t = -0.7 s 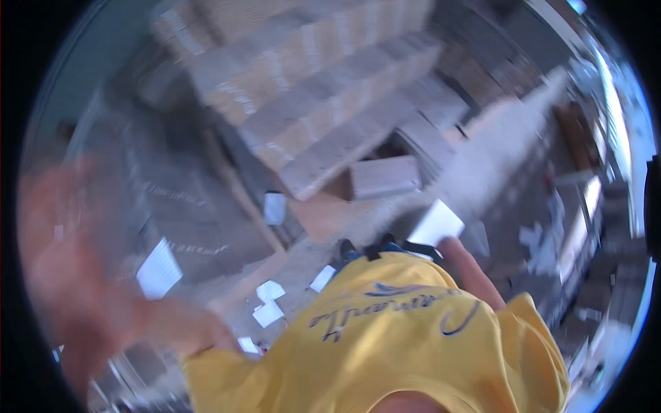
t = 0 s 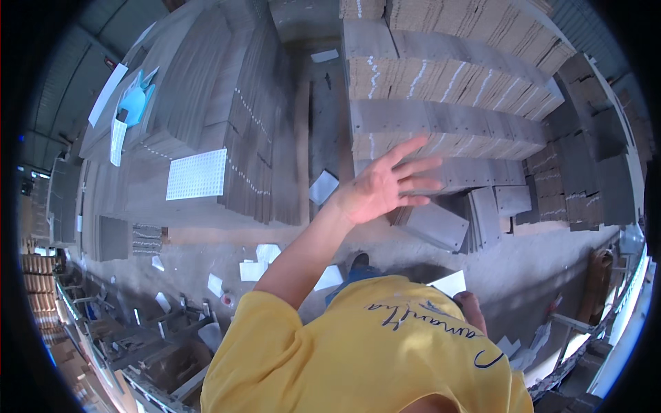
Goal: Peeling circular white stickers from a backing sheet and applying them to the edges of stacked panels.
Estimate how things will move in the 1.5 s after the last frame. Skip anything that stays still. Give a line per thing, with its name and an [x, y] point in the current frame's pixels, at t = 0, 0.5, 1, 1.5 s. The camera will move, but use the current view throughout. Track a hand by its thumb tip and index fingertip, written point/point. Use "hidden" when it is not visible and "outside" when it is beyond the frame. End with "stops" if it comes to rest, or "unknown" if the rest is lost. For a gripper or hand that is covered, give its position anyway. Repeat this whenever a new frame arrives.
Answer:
left hand: [360, 182]/[422, 141] [347, 200]/[338, 152] [344, 217]/[326, 150] [516, 381]/[537, 350]

